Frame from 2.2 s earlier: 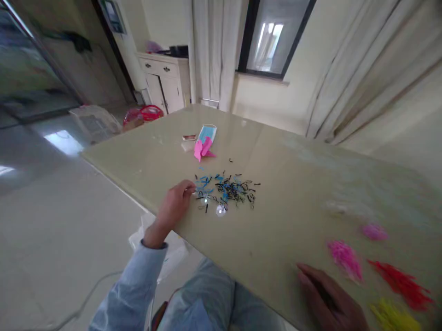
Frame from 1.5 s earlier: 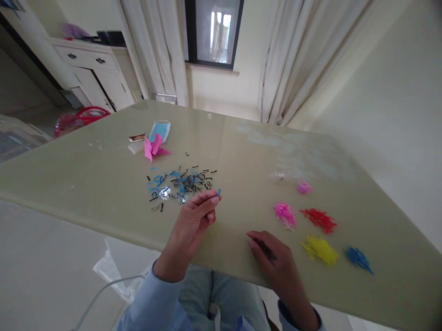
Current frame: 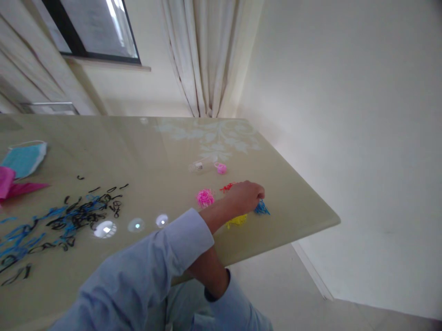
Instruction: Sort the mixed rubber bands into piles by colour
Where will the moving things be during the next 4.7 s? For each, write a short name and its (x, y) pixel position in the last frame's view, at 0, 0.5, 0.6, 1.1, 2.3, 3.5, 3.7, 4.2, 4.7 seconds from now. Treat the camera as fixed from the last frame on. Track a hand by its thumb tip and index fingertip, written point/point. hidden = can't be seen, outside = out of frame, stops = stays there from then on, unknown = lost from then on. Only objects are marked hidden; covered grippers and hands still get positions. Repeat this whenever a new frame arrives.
blue rubber band: hidden hidden hidden hidden hidden (78, 202) (67, 195) (110, 203) (155, 202)
left hand: (256, 198)/(262, 201) (251, 195)/(257, 198) (243, 197)/(250, 198) (146, 239)/(151, 231) (121, 245)/(133, 242) (119, 242)/(133, 239) (118, 242)/(132, 240) (117, 242)/(130, 240) (118, 243)/(126, 240)

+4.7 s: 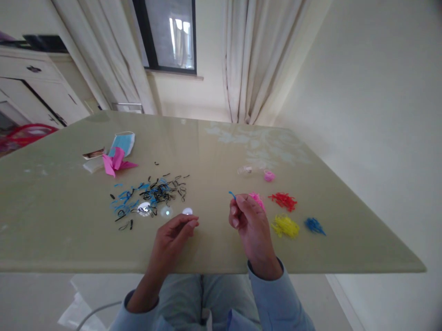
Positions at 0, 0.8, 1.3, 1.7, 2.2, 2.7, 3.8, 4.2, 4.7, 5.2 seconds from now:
blue rubber band: (232, 195) (324, 226) hidden hidden hidden hidden hidden hidden hidden hidden
blue rubber band: hidden hidden hidden hidden hidden hidden (169, 195) (208, 190) (271, 192) (320, 224)
left hand: (196, 222)/(197, 221) (195, 224)/(193, 220) (196, 225)/(194, 222) (193, 220)/(194, 216) (144, 202)/(148, 198) (150, 201)/(156, 200) (168, 195)/(168, 200) (207, 192)/(208, 198) (269, 192)/(270, 201) (311, 217)/(309, 219)
right hand: (238, 196)/(235, 206) (334, 230)/(331, 232) (326, 227)/(323, 228) (313, 248)/(301, 263) (243, 242)/(233, 261) (235, 230)/(231, 235) (231, 234)/(228, 243) (232, 234)/(232, 249) (228, 238)/(229, 252) (218, 252)/(218, 230)

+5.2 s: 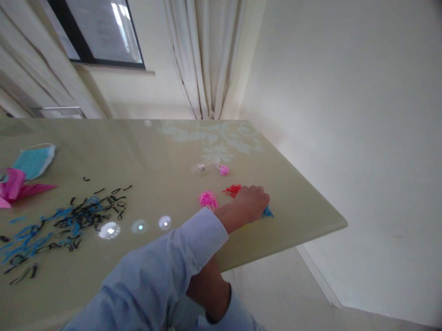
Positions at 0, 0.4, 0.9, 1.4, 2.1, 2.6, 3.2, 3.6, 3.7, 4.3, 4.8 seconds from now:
blue rubber band: hidden hidden hidden hidden hidden hidden hidden (99, 202) (101, 200) (89, 204) (92, 204)
left hand: (260, 203)/(260, 205) (258, 202)/(257, 208) (176, 225)/(188, 218) (134, 260)/(148, 252) (129, 255)/(139, 249) (125, 254)/(136, 248) (124, 253)/(137, 246) stops
right hand: (169, 266)/(167, 242) (167, 266)/(164, 249) (171, 255)/(173, 270) (117, 234)/(118, 229) (106, 208)/(106, 207) (102, 206)/(107, 209) (104, 210)/(110, 215) (102, 203)/(106, 206) (103, 202)/(106, 206) (90, 202)/(95, 202) (93, 204)/(97, 203)

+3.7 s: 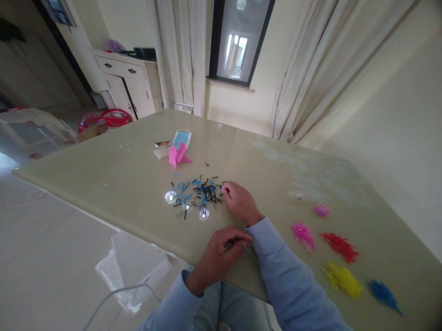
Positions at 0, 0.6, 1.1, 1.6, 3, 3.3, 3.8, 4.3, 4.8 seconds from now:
blue rubber band: (222, 187) (222, 188) (221, 188) (221, 188) (350, 269) (406, 308) hidden hidden hidden
left hand: (245, 242)/(253, 242) (244, 240)/(251, 240) (244, 240)/(250, 239) (245, 239)/(251, 239) (245, 245)/(243, 241) (237, 241)/(237, 239) (247, 248)/(244, 245) (241, 239)/(238, 236) (197, 208)/(199, 203)
right hand: (224, 189)/(222, 192) (225, 187)/(223, 188) (223, 189)/(223, 188) (223, 190)/(222, 188) (357, 277)/(354, 273) (417, 319)/(413, 315) (404, 305)/(403, 305) (377, 326)/(375, 318) (315, 270)/(311, 266)

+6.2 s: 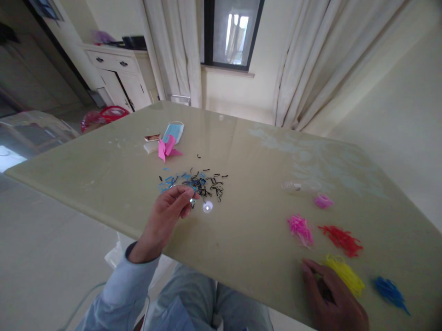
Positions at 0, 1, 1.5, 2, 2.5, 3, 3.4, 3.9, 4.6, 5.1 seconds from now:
blue rubber band: (194, 195) (239, 193) (378, 234) (409, 291) hidden hidden hidden hidden hidden hidden
blue rubber band: hidden hidden hidden hidden hidden hidden hidden (193, 193) (192, 191) (209, 179)
left hand: (194, 190)/(194, 196) (241, 196)/(238, 195) (378, 240)/(376, 234) (397, 282)/(395, 284) (382, 266)/(385, 266) (256, 235)/(259, 237) (235, 231)/(240, 231) (233, 230)/(239, 233) (232, 231)/(238, 237) (235, 230)/(243, 231)
right hand: (307, 270)/(304, 264) (309, 272)/(303, 265) (314, 273)/(303, 267) (307, 283)/(297, 272) (319, 278)/(310, 275) (309, 268)/(303, 263) (253, 226)/(249, 220) (197, 194)/(192, 191) (195, 188)/(194, 191) (210, 177)/(213, 182)

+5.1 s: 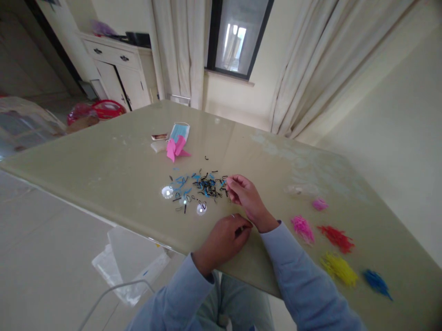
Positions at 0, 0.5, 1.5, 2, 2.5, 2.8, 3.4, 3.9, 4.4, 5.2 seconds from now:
blue rubber band: (225, 180) (268, 190) (397, 273) (390, 286) hidden hidden hidden hidden hidden hidden
blue rubber band: hidden hidden hidden hidden hidden hidden hidden hidden (234, 190) (317, 202)
left hand: (248, 229)/(254, 230) (247, 229)/(252, 230) (250, 232)/(246, 228) (246, 232)/(242, 227) (248, 231)/(244, 228) (250, 228)/(248, 227) (205, 196)/(206, 192) (208, 187)/(208, 188) (233, 193)/(231, 193) (319, 206)/(310, 205)
right hand: (227, 179)/(228, 184) (270, 189)/(272, 198) (414, 280)/(405, 281) (403, 288)/(393, 286) (398, 292)/(390, 289) (378, 302)/(373, 297) (283, 253)/(278, 246) (286, 256)/(279, 251) (287, 256)/(281, 252) (290, 255)/(281, 252)

